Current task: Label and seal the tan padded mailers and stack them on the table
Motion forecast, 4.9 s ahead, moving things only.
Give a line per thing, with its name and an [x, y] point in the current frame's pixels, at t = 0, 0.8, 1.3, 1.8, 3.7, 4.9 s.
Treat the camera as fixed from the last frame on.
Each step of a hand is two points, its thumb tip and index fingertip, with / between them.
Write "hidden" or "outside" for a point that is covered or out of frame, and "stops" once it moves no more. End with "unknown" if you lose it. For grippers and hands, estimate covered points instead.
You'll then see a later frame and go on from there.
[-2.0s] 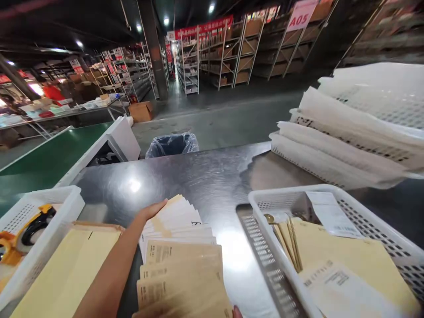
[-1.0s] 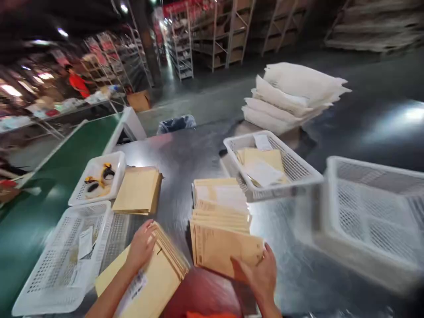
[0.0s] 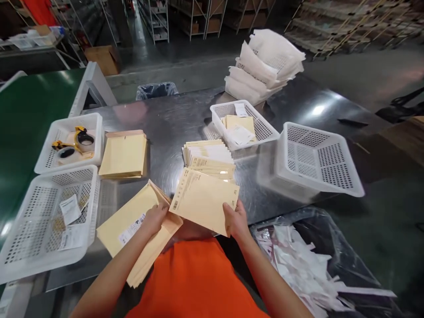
flat tan printed packet: [205, 201] [204, 205] [203, 203] [199, 206] [190, 204] hidden
tan padded mailer: [136, 230] [147, 232] [149, 232] [136, 235] [154, 225] [160, 219]
left hand: [159, 217]/[167, 211] [168, 221]/[172, 216] [169, 222]/[173, 219] [169, 223]/[171, 224] [175, 220]/[179, 219] [168, 228]/[160, 212]
right hand: [224, 203]/[229, 198] [215, 202]/[220, 195] [212, 199]/[217, 192] [215, 201]/[218, 192] [202, 199]/[203, 196] [170, 209]/[172, 208]

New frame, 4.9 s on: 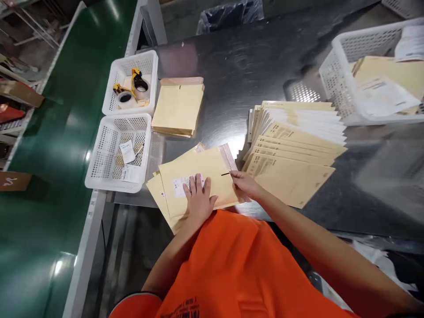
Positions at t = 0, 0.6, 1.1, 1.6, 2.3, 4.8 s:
tan padded mailer: [197, 183] [191, 182] [191, 182] [192, 183] [187, 185] [225, 119]
adhesive backing strip: [229, 162] [229, 162] [231, 170] [244, 178] [265, 190] hidden
left hand: [215, 196]/[208, 178] [212, 190]/[207, 174] [206, 191]/[203, 175] [208, 189]/[204, 175] [213, 189]/[213, 173] [172, 192]/[152, 189]
right hand: [223, 178]/[224, 178] [222, 181]/[221, 177] [240, 200]/[234, 195] unknown

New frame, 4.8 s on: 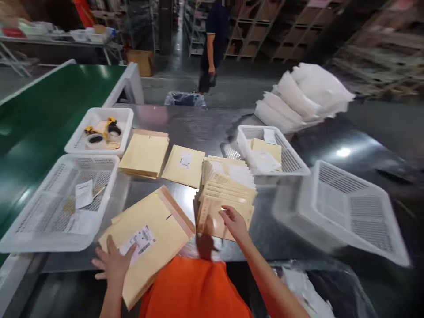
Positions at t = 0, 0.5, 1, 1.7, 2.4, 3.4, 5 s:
flat tan printed packet: [225, 218] [232, 220] [221, 215] [212, 210] hidden hidden hidden
tan padded mailer: [147, 240] [147, 240] [144, 238] [145, 238] [160, 231] [159, 230] [155, 237]
left hand: [131, 239]/[108, 237] [145, 232]/[137, 221] [165, 231]/[174, 226] [175, 230]/[176, 226] [188, 236]/[192, 232] [173, 235]/[169, 219] [132, 233]/[123, 229]
right hand: [221, 211]/[221, 208] [254, 232]/[256, 233] [243, 229]/[245, 228] [233, 219]/[236, 218] [188, 232]/[188, 238] unknown

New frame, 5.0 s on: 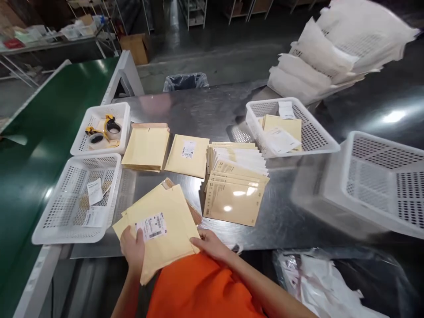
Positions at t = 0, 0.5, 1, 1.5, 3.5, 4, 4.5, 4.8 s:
flat tan printed packet: [233, 202] [233, 202] [237, 205] [215, 200] hidden hidden hidden hidden
tan padded mailer: [161, 228] [183, 149] [190, 145] stops
tan padded mailer: hidden [156, 227] [156, 227] [154, 226] [160, 222] stops
adhesive backing strip: hidden hidden hidden hidden hidden [193, 203] [297, 212] [257, 205]
left hand: [139, 225]/[132, 221] [143, 231]/[134, 225] [172, 226]/[178, 213] [181, 220]/[184, 213] [192, 226]/[196, 228] [174, 228]/[172, 210] stops
right hand: [190, 235]/[195, 241] [214, 180]/[216, 188] [253, 209]/[263, 211] [234, 203]/[237, 198] unknown

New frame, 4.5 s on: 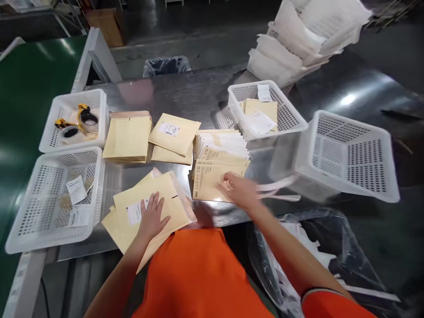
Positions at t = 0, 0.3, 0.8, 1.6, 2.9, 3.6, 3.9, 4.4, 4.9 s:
tan padded mailer: [151, 208] [151, 210] [149, 212] [155, 197] [173, 131] stops
tan padded mailer: hidden hidden hidden hidden [144, 217] [161, 207] [155, 207] [153, 209] [152, 210]
adhesive backing strip: [273, 186] [240, 185] [205, 184] hidden hidden hidden hidden hidden hidden
adhesive backing strip: hidden hidden hidden hidden hidden [190, 184] [184, 186] [215, 206] hidden
left hand: [166, 215]/[163, 199] [167, 215]/[163, 199] [168, 216]/[164, 199] [127, 218]/[121, 210] [166, 212]/[173, 208] [189, 212]/[190, 212] [176, 215]/[178, 201] [166, 219]/[165, 203] [166, 219]/[165, 203]
right hand: [220, 185]/[225, 186] [185, 202]/[187, 204] [170, 189]/[170, 189] [179, 197]/[180, 204] [240, 191]/[244, 188] [190, 203]/[188, 200] [188, 206]/[185, 208] [224, 184]/[223, 187] [189, 200]/[191, 201]

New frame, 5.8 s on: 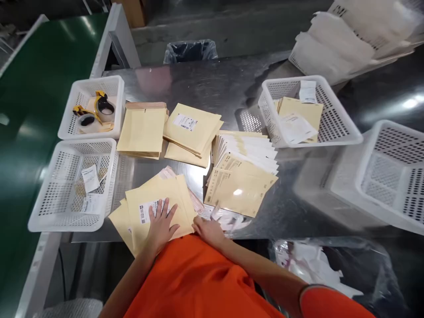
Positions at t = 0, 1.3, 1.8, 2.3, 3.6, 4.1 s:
tan padded mailer: [160, 210] [198, 94] stops
tan padded mailer: hidden [152, 218] [152, 220] [163, 220] [157, 213] [159, 212]
left hand: [176, 223]/[176, 206] [172, 218]/[182, 203] [182, 217]/[185, 214] [193, 227]/[201, 222] [174, 220]/[177, 208] [175, 221]/[178, 208]
right hand: [193, 222]/[196, 221] [259, 202]/[267, 206] unknown

